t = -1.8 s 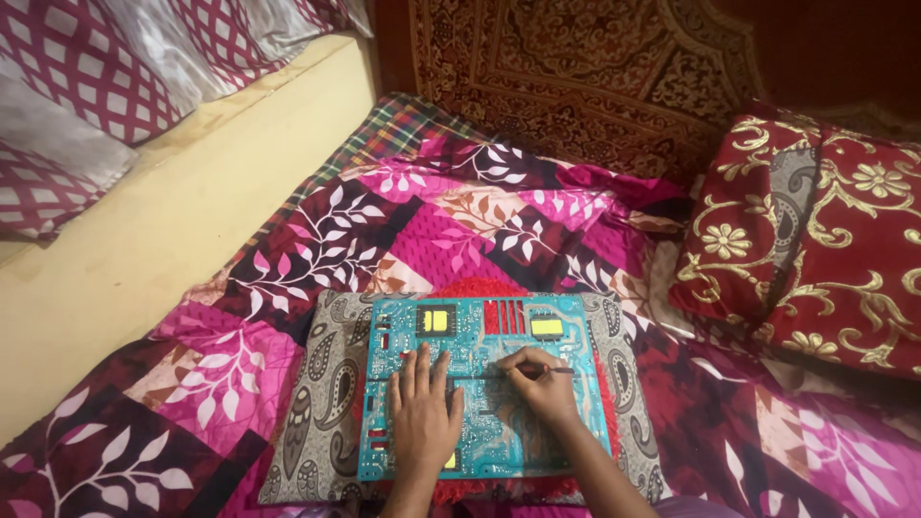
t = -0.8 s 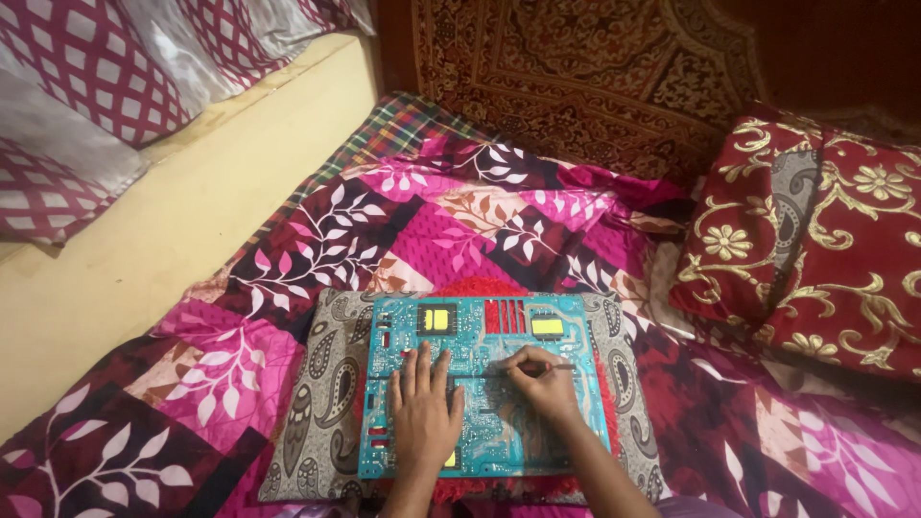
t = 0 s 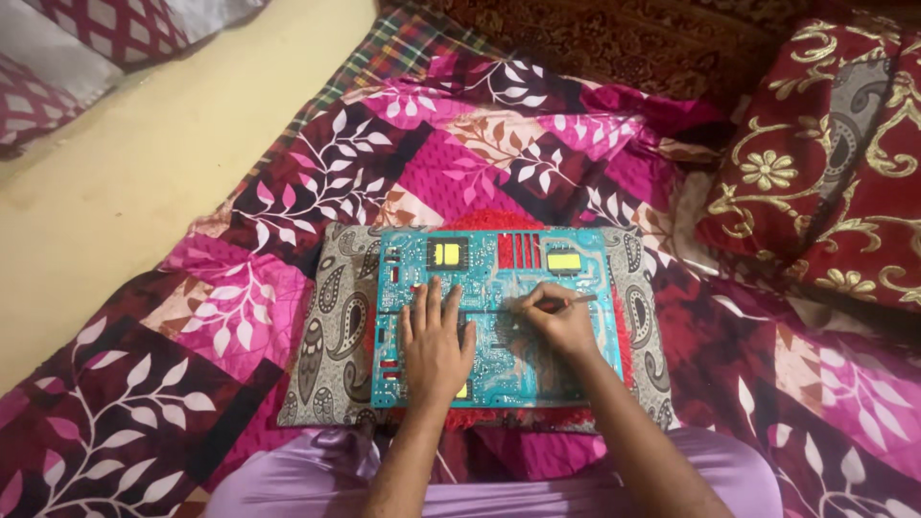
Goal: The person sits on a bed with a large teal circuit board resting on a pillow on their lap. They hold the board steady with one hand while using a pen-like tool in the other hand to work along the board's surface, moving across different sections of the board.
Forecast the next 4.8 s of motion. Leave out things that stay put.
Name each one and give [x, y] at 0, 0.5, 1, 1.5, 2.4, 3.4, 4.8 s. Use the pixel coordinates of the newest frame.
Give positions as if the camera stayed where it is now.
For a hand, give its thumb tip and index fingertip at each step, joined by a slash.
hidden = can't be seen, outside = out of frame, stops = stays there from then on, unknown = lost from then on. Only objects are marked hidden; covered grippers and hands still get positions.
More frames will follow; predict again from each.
thin pen-like tool: [555, 302] [552, 303] [554, 301] [544, 330] [531, 338] stops

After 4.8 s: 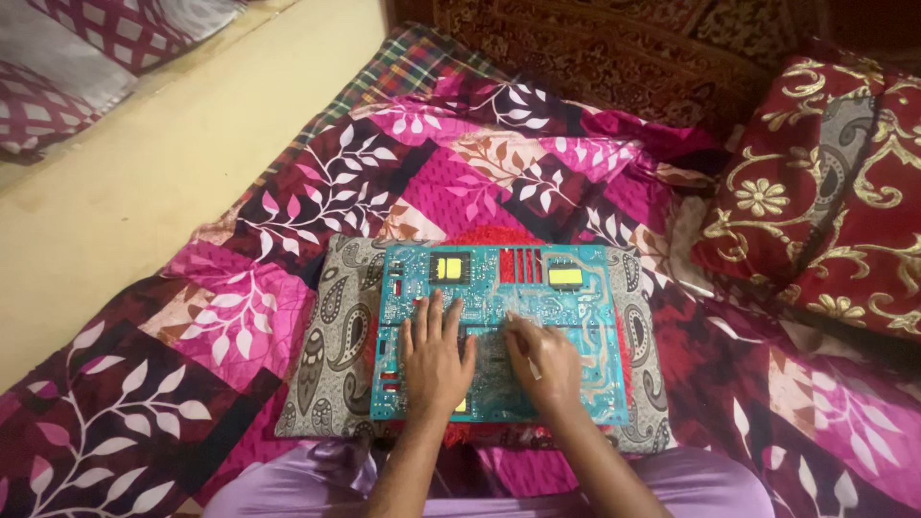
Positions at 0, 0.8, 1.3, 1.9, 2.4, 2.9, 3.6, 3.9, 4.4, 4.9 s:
thin pen-like tool: [527, 353] [536, 357] [545, 383] [552, 381] [561, 371] [565, 374] [559, 343] [566, 350] [559, 354] [548, 376]
left hand: [473, 335]/[454, 296] [473, 340]/[455, 298] [477, 352]/[458, 307] [480, 349]/[460, 301] [481, 345]/[461, 298] [484, 344]/[461, 299] [507, 319]/[488, 273] [520, 316]/[506, 272] [519, 319]/[498, 277] [505, 336]/[488, 291]
right hand: [509, 337]/[508, 325] [517, 339]/[519, 329] [525, 356]/[525, 342] [531, 351]/[531, 336] [533, 345]/[533, 326] [537, 354]/[540, 339] [539, 320]/[537, 306] [540, 329]/[542, 318] [533, 336]/[538, 320] [522, 352]/[522, 338]

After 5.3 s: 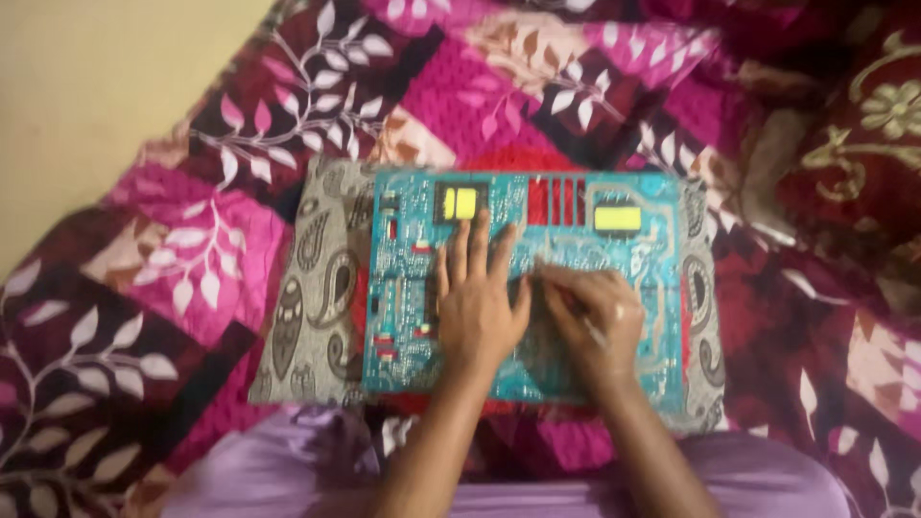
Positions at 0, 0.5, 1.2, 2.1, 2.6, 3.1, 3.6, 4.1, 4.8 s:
thin pen-like tool: [577, 311] [580, 316] [575, 308] [570, 296] [570, 292] [568, 300] [566, 303] [564, 291] [568, 298]
right hand: [549, 289]/[547, 270] [551, 290]/[552, 274] [545, 283]/[546, 267] [540, 280]/[538, 263] [539, 271]/[539, 253] [538, 282]/[536, 268] [536, 284]/[537, 268] [537, 272]/[537, 256] [539, 276]/[540, 260]

